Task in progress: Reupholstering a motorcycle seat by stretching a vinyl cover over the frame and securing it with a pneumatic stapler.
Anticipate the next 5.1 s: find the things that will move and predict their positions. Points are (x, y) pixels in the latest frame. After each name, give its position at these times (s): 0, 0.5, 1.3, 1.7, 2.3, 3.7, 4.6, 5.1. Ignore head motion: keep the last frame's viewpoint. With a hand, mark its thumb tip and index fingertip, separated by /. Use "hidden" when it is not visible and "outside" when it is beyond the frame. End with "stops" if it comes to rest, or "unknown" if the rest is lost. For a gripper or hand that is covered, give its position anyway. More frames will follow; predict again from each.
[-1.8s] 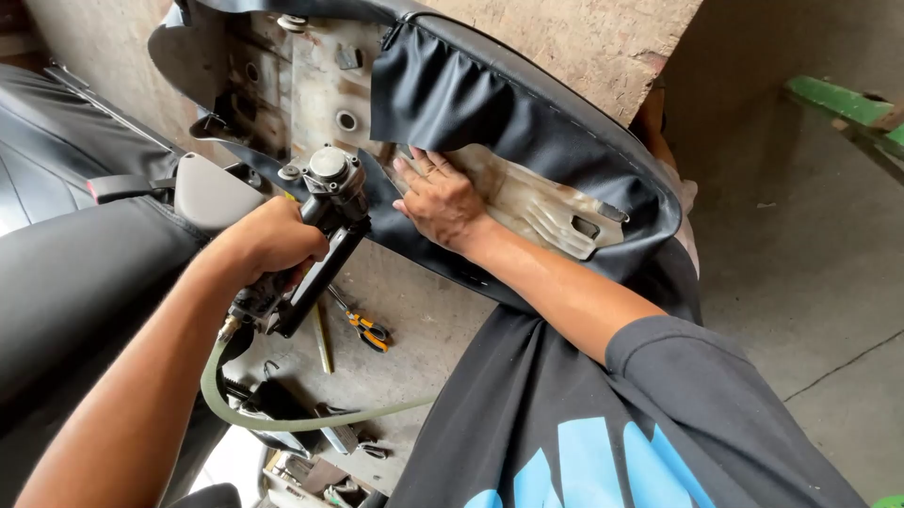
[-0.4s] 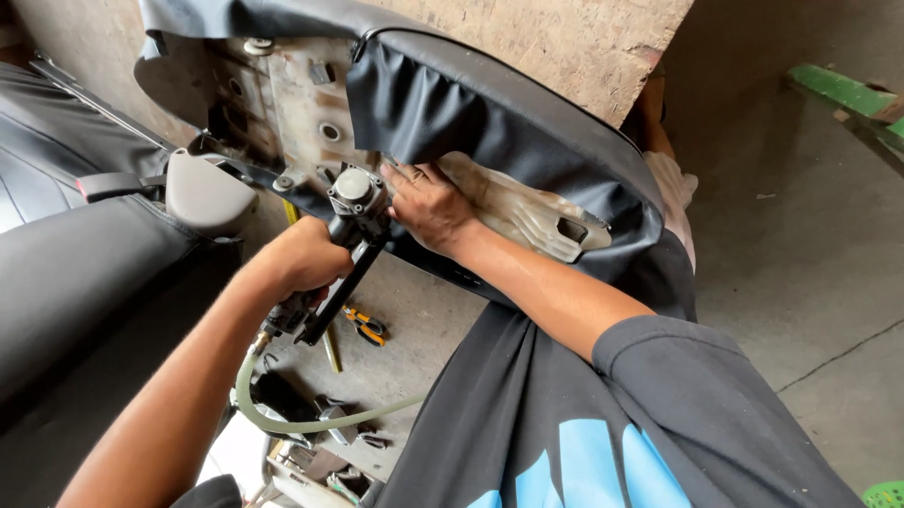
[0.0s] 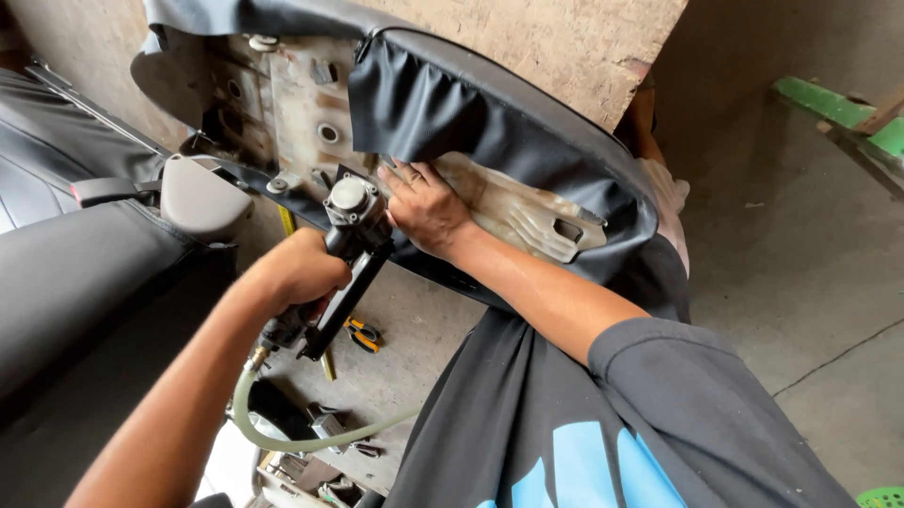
motorcycle seat with black vinyl cover: (393, 138) (393, 137) (395, 142) (394, 138) (392, 139) (398, 142) (371, 168) (346, 178)
pneumatic stapler with air hose: (332, 257) (342, 260) (348, 277) (360, 270) (369, 272) (386, 281) (378, 374) (432, 366)
left hand: (342, 281)/(338, 294) (353, 287)/(344, 299) (357, 302)/(354, 310) (371, 295)/(366, 301) (382, 294)/(375, 301) (394, 304)/(387, 312) (395, 400)/(393, 381) (449, 374)/(422, 362)
right hand: (382, 207)/(398, 202) (389, 199)/(394, 188) (430, 240)/(427, 223) (433, 237)/(430, 219) (432, 235)/(427, 218) (453, 184)/(424, 174) (418, 226)/(419, 221) (467, 270)/(439, 248)

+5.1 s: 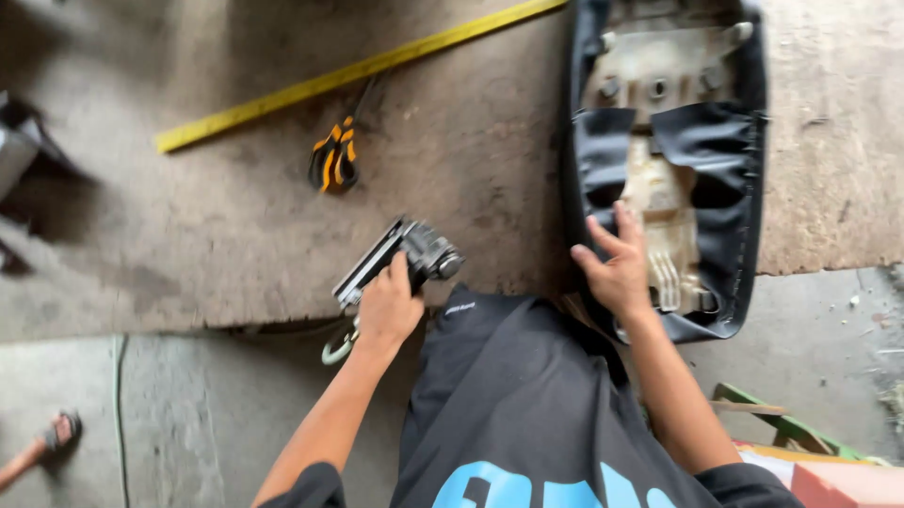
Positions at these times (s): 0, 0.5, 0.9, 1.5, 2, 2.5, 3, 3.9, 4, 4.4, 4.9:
motorcycle seat with black vinyl cover: (661, 127) (654, 130) (654, 135) (663, 134) (660, 128) (670, 140) (684, 144) (719, 157) (729, 164) (748, 169) (824, 196)
pneumatic stapler with air hose: (395, 268) (399, 255) (402, 258) (402, 258) (402, 258) (402, 257) (552, 284) (640, 263) (640, 263) (653, 269) (656, 252)
left hand: (410, 291)/(398, 256) (426, 287)/(403, 240) (573, 291)/(580, 251) (617, 283)/(628, 262) (626, 318)/(588, 267) (434, 291)/(408, 242) (558, 303)/(544, 306) (645, 287)/(642, 283) (645, 288)/(643, 284) (661, 290)/(657, 291) (672, 269)/(664, 264)
right hand: (574, 251)/(589, 220) (615, 314)/(640, 307) (601, 295)/(628, 288) (615, 277)/(633, 287) (622, 281)/(641, 291) (625, 275)/(647, 289) (620, 277)/(640, 286) (641, 272)/(643, 280) (659, 274)/(655, 281) (688, 281)/(683, 287) (808, 295)/(808, 286)

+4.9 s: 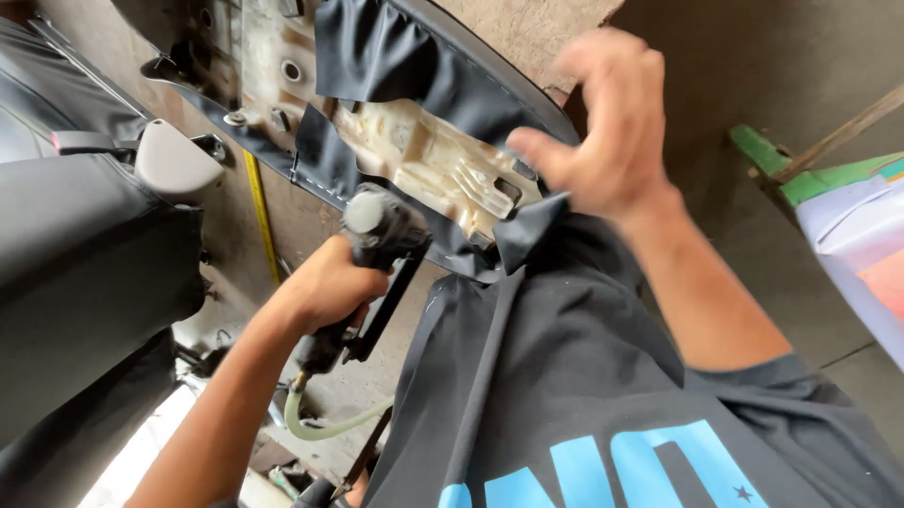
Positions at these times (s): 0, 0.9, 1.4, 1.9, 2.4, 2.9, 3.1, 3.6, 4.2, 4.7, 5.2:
motorcycle seat with black vinyl cover: (346, 99) (260, 165) (255, 183) (263, 186) (265, 180) (281, 186) (285, 192) (284, 199) (288, 207) (311, 207) (310, 215)
pneumatic stapler with air hose: (367, 275) (406, 305) (417, 291) (435, 294) (439, 307) (458, 309) (452, 300) (452, 308) (462, 303) (464, 301) (456, 309)
left hand: (374, 290)/(375, 284) (435, 312)/(422, 319) (439, 297)/(429, 307) (454, 305)/(439, 310) (465, 316)/(449, 323) (473, 319)/(471, 307) (474, 313)/(465, 311) (475, 324)/(481, 302) (489, 316)/(483, 315) (490, 316)/(491, 306) (485, 327)/(484, 311)
right hand: (510, 143)/(555, 74) (449, 257)/(355, 204) (448, 266)/(377, 236) (457, 269)/(381, 244) (454, 250)/(371, 227) (462, 235)/(371, 212) (467, 240)/(375, 209) (451, 240)/(372, 220) (459, 241)/(374, 221) (464, 232)/(378, 194) (462, 241)/(372, 216)

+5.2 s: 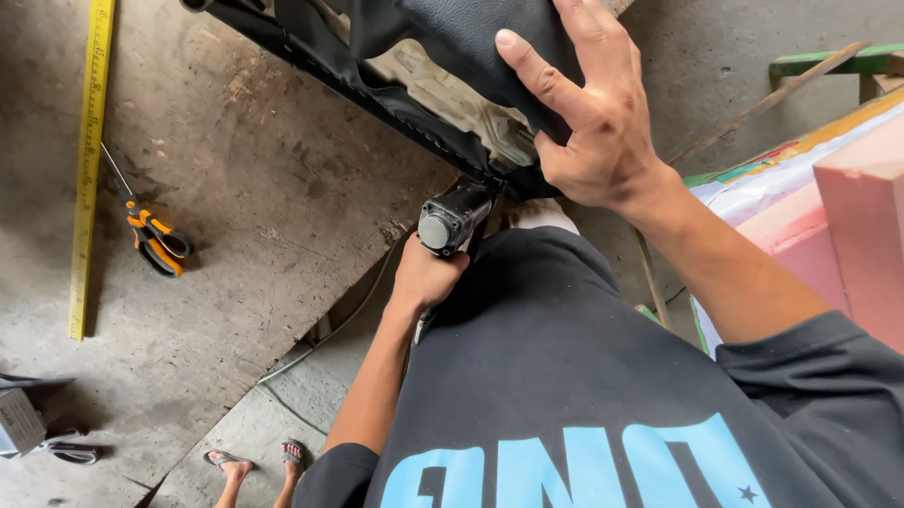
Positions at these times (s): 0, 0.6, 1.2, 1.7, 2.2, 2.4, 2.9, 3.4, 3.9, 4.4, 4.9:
motorcycle seat with black vinyl cover: (374, 28) (363, 21) outside outside outside outside outside outside outside (359, 1) outside
pneumatic stapler with air hose: (448, 229) (456, 218) (304, 305) (315, 280) (439, 300) (498, 302) (520, 295) (358, 288) (299, 244) (295, 222) (295, 222)
left hand: (459, 259)/(455, 244) (465, 249)/(463, 242) (321, 323)/(300, 309) (350, 279)/(296, 267) (459, 290)/(450, 306) (520, 295)/(508, 307) (538, 291)/(510, 294) (369, 279)/(342, 286) (328, 211)/(274, 235) (456, 233)/(424, 201) outside
right hand: (552, 119)/(508, 42) (559, 114)/(520, 30) (574, 102)/(604, 23) (535, 151)/(517, 125) (572, 77)/(547, 61) (519, 204)/(486, 182) (482, 222)/(460, 183) (462, 212)/(474, 190) (457, 199)/(504, 190) (440, 189)/(487, 174) unknown

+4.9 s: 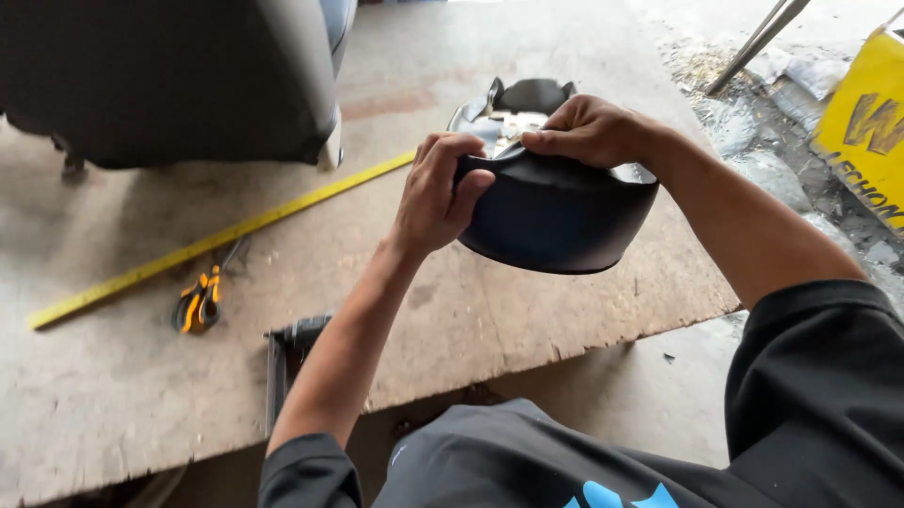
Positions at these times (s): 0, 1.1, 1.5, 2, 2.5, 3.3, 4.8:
motorcycle seat with black vinyl cover: (544, 176) (519, 191) (607, 128) outside outside outside (502, 235)
pneumatic stapler with air hose: (292, 367) (292, 367) (292, 367) (292, 367) hidden hidden (309, 354)
left hand: (492, 178)/(484, 144) (456, 335)/(466, 330) (612, 169)/(582, 178) outside outside outside (373, 359)/(339, 333)
right hand: (524, 142)/(575, 161) (493, 364)/(493, 311) (620, 257)/(654, 204) outside outside outside (498, 377)/(488, 353)

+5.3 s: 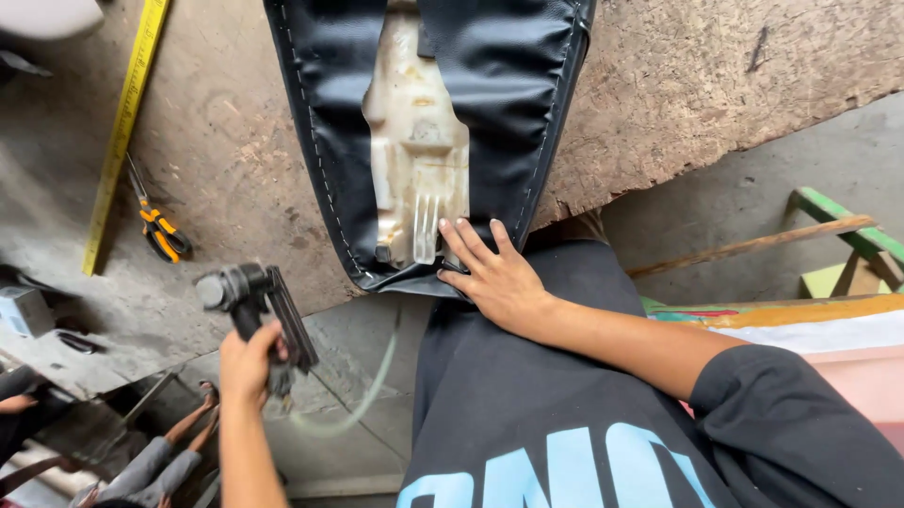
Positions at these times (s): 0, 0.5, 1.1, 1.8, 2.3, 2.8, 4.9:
motorcycle seat with black vinyl cover: (424, 71) (412, 87) (401, 70) (400, 80) (426, 43) (419, 36) outside
pneumatic stapler with air hose: (257, 322) (346, 338) (353, 310) (370, 319) (284, 317) (242, 258) (250, 243)
left hand: (277, 325)/(277, 336) (384, 346)/(368, 358) (400, 305)/(395, 307) (418, 313)/(412, 320) (327, 334)/(316, 351) (251, 269)/(214, 254) (381, 201)/(371, 202)
right hand: (466, 278)/(446, 271) (462, 280)/(446, 266) (464, 270)/(448, 245) (467, 268)/(450, 242) (476, 282)/(450, 258) (407, 268)/(412, 238) unknown

